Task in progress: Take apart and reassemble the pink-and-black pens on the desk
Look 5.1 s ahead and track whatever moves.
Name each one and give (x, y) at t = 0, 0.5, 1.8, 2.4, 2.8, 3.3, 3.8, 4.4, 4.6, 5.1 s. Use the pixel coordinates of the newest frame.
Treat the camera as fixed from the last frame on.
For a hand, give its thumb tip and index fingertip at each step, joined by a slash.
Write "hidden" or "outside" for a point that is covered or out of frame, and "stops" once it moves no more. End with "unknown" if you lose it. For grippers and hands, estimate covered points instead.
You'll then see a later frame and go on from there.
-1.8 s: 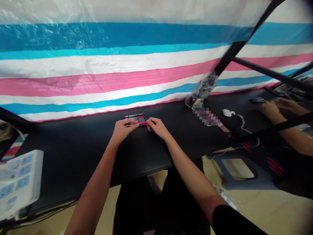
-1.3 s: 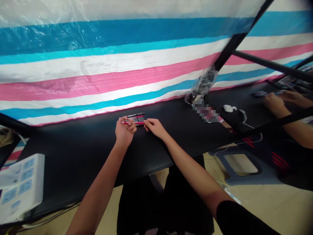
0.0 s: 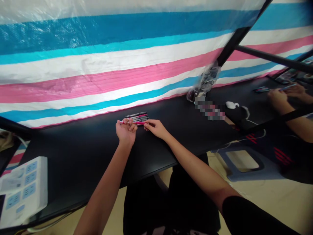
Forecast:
pink pen: (133, 123) (134, 123) (135, 123) (135, 122) (135, 122) (135, 123) (141, 122) (140, 128) stops
left hand: (119, 119)/(125, 123) (118, 120)/(125, 123) (120, 120)/(127, 123) (121, 120)/(127, 123) (120, 119)/(127, 122) (118, 119)/(128, 123) (133, 125)/(130, 123) (132, 132)/(130, 131) (131, 131)/(130, 131) (123, 115)/(124, 117)
right hand: (144, 124)/(142, 125) (144, 123)/(143, 124) (144, 123)/(145, 123) (145, 123)/(145, 121) (145, 122)/(145, 121) (145, 122)/(144, 124) (151, 119)/(150, 122) (148, 128)/(150, 127) (149, 126)/(150, 126) (149, 118)/(149, 118)

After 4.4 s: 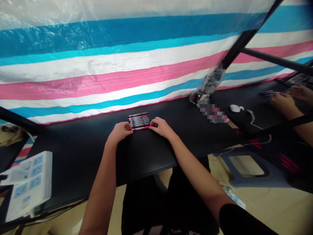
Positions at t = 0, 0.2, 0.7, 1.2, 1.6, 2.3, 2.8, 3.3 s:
left hand: (133, 132)/(132, 131) (132, 130)/(132, 130) (125, 114)/(126, 117) (121, 108)/(129, 110) (123, 108)/(130, 111) (123, 108)/(132, 112) (127, 108)/(134, 113) (126, 108)/(134, 113)
right hand: (150, 128)/(151, 127) (150, 127)/(151, 126) (151, 118)/(151, 118) (152, 104)/(143, 108) (149, 104)/(143, 109) stops

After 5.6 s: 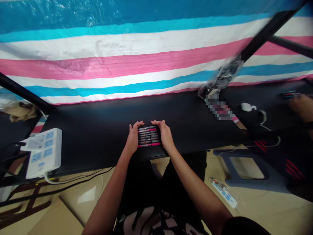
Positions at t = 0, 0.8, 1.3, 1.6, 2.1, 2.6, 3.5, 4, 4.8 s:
black pen: (147, 128) (146, 128) (147, 114) (146, 110) (145, 110) (146, 109) (148, 107) stops
left hand: (133, 124)/(144, 125) (137, 125)/(141, 126) (146, 116)/(147, 115) (144, 111)/(146, 113) (143, 113)/(144, 111) (142, 111)/(144, 111) (139, 111)/(141, 110) stops
right hand: (163, 120)/(152, 124) (153, 126)/(151, 127) (149, 111)/(152, 117) (147, 109)/(147, 110) (147, 110)/(148, 108) (148, 109)/(148, 106) (155, 99)/(154, 103) (154, 101)/(156, 101) (154, 99)/(156, 101)

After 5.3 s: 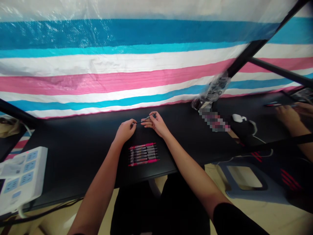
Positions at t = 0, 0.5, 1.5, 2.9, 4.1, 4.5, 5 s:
black pen: (146, 119) (146, 119) (146, 118) (144, 120) (141, 118) (140, 117) (139, 119)
left hand: (135, 125)/(137, 124) (136, 125)/(138, 124) (135, 125)/(136, 124) (139, 125)/(138, 125) (135, 120)/(135, 119) (135, 119)/(132, 114) (135, 120)/(133, 118)

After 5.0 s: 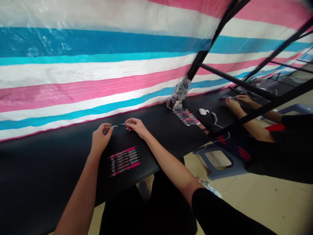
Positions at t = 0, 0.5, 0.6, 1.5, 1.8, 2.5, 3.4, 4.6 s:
black pen: (117, 126) (118, 126) (118, 127) (121, 130) (120, 128) (118, 130) (116, 129) (123, 132)
left hand: (113, 128)/(112, 126) (114, 130)/(113, 128) (114, 130)/(114, 128) (118, 134)/(120, 131) (117, 132)/(119, 130) (118, 131)/(117, 130) (116, 130)/(115, 133) (122, 134)/(122, 133)
right hand: (125, 124)/(126, 123) (125, 124)/(126, 123) (125, 124)/(126, 123) (122, 129)/(123, 131) (147, 115)/(148, 113) unknown

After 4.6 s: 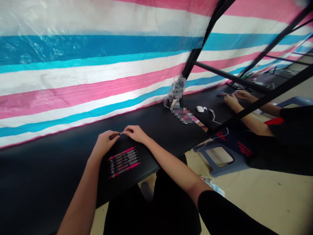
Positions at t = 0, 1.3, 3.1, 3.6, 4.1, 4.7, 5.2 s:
black pen: (120, 134) (113, 130) (98, 134) (99, 133) (99, 133) (109, 134) (116, 130)
left hand: (119, 136)/(119, 134) (97, 123)/(108, 130) (83, 130)/(88, 136) (82, 131)/(87, 136) (82, 131)/(87, 136) (93, 133)/(97, 136) (106, 131)/(106, 131)
right hand: (123, 132)/(124, 134) (123, 126)/(125, 134) (173, 114)/(180, 113) unknown

